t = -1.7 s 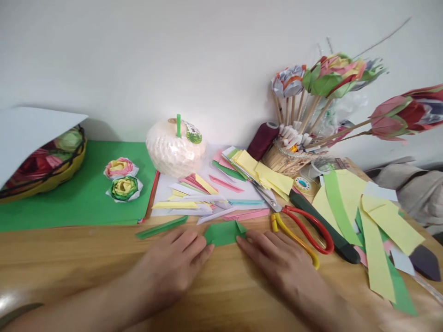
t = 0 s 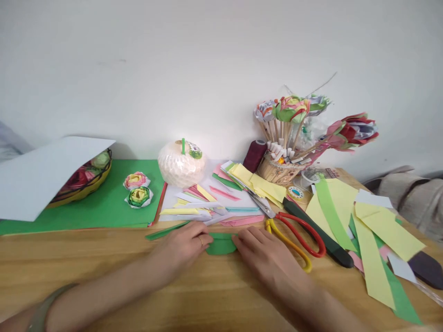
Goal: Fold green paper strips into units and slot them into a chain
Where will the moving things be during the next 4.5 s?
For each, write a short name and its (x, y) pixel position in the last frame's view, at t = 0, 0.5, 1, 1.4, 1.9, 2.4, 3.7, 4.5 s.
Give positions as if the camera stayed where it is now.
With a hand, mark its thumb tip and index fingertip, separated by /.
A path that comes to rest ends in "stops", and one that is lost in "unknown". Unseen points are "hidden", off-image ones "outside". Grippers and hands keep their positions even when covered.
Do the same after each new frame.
green paper strip: (221, 243) (222, 242) (221, 243) (222, 238) (221, 237) (220, 236) (222, 237) (212, 239)
left hand: (207, 241)/(211, 246) (209, 251)/(208, 250) (209, 241)/(206, 250) (207, 240)/(207, 244) (207, 235)/(211, 240) (209, 250)/(214, 246) (201, 255)/(210, 243) (205, 239)/(203, 247)
right hand: (242, 250)/(238, 250) (240, 249)/(235, 246) (236, 244)/(231, 244) (236, 239)/(235, 244) (237, 233)/(231, 238) (230, 258)/(222, 242) (240, 266)/(234, 242) (228, 243)/(222, 247)

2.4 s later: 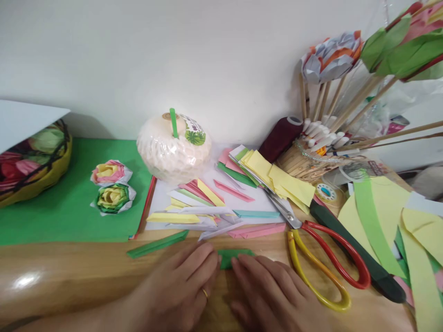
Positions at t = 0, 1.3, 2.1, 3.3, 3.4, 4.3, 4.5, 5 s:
green paper strip: (228, 258) (230, 259) (217, 264) (224, 269) (224, 272) outside outside outside
left hand: (213, 284)/(219, 270) (201, 298)/(214, 267) (207, 267)/(205, 272) (211, 265)/(209, 269) (212, 270)/(210, 275) outside outside outside
right hand: (243, 298)/(231, 269) (256, 305)/(247, 266) (240, 276)/(230, 272) (238, 264)/(237, 271) (237, 278)/(230, 275) outside outside outside

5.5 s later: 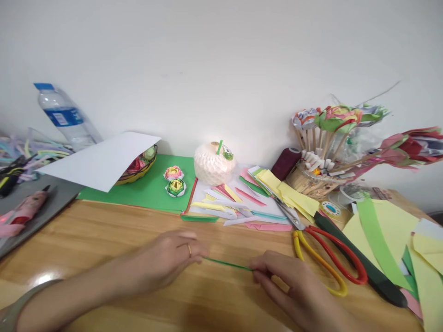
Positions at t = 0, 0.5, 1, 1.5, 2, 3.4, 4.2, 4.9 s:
green paper strip: (226, 264) (204, 218) (204, 220) (232, 204) (242, 262) (228, 208) stops
folded green paper unit: (199, 219) (199, 219) (199, 219) (199, 219) (233, 246) (226, 198) (220, 198) (220, 198)
green paper strip: hidden hidden hidden (253, 176) (255, 179) (268, 185) (240, 261) (243, 253)
green paper strip: (253, 186) (253, 186) (253, 186) (256, 179) (257, 182) (265, 175) (263, 180) (263, 180)
left hand: (196, 248)/(204, 257) (194, 210)/(197, 204) (197, 217)/(198, 216) (212, 201)/(216, 201) (229, 266)/(231, 258) (213, 201)/(218, 200) (224, 262)/(223, 270) (219, 242)/(221, 249)
right hand: (260, 269)/(254, 279) (272, 196)/(268, 199) (268, 191)/(264, 195) (267, 180)/(269, 183) (268, 186)/(267, 186) (279, 187)/(276, 189) (267, 281)/(257, 284) (264, 257)/(258, 255)

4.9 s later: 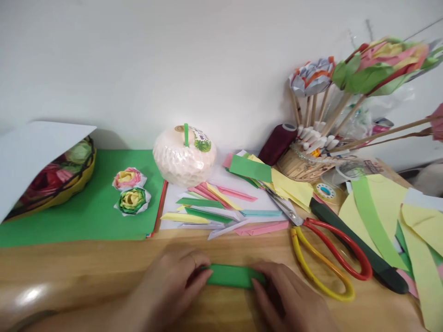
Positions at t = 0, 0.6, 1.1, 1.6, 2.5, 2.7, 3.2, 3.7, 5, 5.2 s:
green paper strip: (234, 276) (233, 278) (231, 269) (229, 262) (232, 261) (231, 261) (234, 262) (228, 265) (226, 279) (226, 283)
left hand: (203, 266)/(206, 274) (201, 266)/(201, 275) (200, 262)/(201, 273) (202, 255)/(205, 265) (205, 269)/(227, 261) (205, 271)/(226, 261) (227, 284)/(238, 269) (178, 289)/(201, 275) (217, 278)/(224, 276) (220, 299)/(225, 292)

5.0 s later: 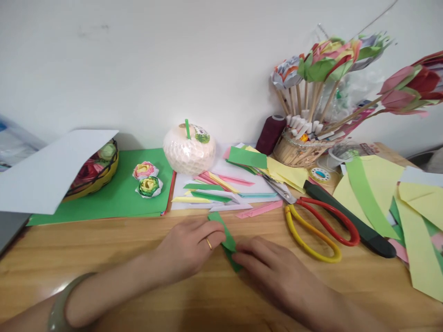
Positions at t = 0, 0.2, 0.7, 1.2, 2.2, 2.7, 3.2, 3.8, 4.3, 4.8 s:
green paper strip: (226, 241) (225, 240) (237, 240) (234, 230) (227, 223) (229, 224) (233, 230) (240, 245) (240, 245) (238, 257)
folded pink paper unit: (260, 207) (260, 207) (260, 207) (260, 207) (260, 207) (260, 207) (260, 207) (260, 207) (255, 215) (233, 178)
folded pink paper unit: (265, 210) (265, 210) (265, 210) (265, 210) (265, 210) (265, 210) (265, 210) (273, 224) (260, 211) (235, 175)
left hand: (218, 238)/(224, 239) (220, 251)/(225, 250) (228, 255)/(229, 255) (210, 269)/(218, 252) (210, 265)/(223, 249) (210, 255)/(219, 243) (209, 252)/(216, 236) (211, 252)/(215, 245) (212, 255)/(218, 240) (211, 255)/(220, 241)
right hand: (246, 264)/(233, 261) (253, 269)/(235, 263) (254, 280)/(240, 275) (230, 250)/(231, 254) (229, 235)/(228, 244) (232, 248)/(222, 247) (221, 265)/(210, 250) (278, 213)/(265, 210) (268, 199)/(268, 206) (233, 223)/(233, 227)

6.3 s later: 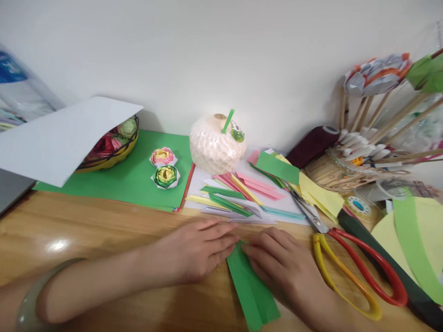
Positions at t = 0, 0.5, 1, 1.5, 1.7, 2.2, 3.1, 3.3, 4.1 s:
green paper strip: (251, 286) (250, 285) (248, 285) (248, 258) (246, 253) (243, 250) (243, 249) (245, 250) (250, 285)
left hand: (227, 259)/(236, 248) (224, 257)/(235, 247) (222, 255)/(238, 246) (229, 306)/(235, 292) (226, 306)/(229, 296) (225, 306)/(225, 297) (224, 301)/(233, 286) (222, 297)/(230, 286) (224, 268)/(233, 261)
right hand: (250, 253)/(243, 252) (258, 260)/(242, 246) (285, 314)/(263, 308) (253, 288)/(248, 294) (253, 279)/(248, 289) (251, 267)/(252, 279) (250, 262)/(255, 270) (261, 272)/(254, 274) (250, 251)/(252, 253)

